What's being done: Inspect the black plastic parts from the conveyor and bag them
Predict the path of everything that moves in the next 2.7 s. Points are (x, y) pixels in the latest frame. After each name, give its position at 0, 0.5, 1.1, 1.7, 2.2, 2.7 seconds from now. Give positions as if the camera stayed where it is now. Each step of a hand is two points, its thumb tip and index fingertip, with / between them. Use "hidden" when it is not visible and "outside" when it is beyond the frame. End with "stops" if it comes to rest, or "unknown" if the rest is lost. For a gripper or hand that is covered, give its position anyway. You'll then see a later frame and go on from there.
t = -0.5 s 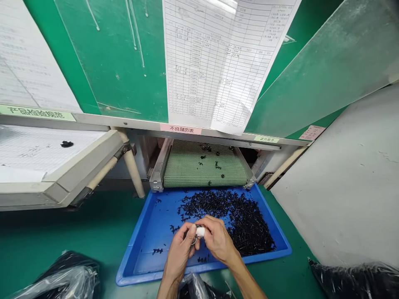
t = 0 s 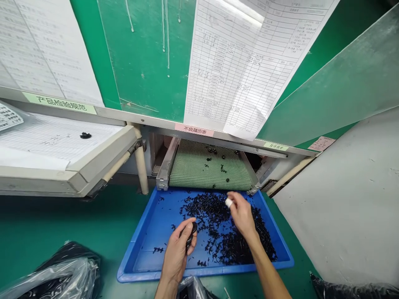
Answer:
stack of black plastic rings: (191, 234) (187, 236) (183, 243) outside hidden hidden
left hand: (191, 222)/(194, 218) (188, 222)/(191, 221) (187, 227)/(190, 223) outside outside outside
right hand: (232, 201)/(226, 194) (233, 173)/(228, 169) (258, 264)/(252, 254) unknown

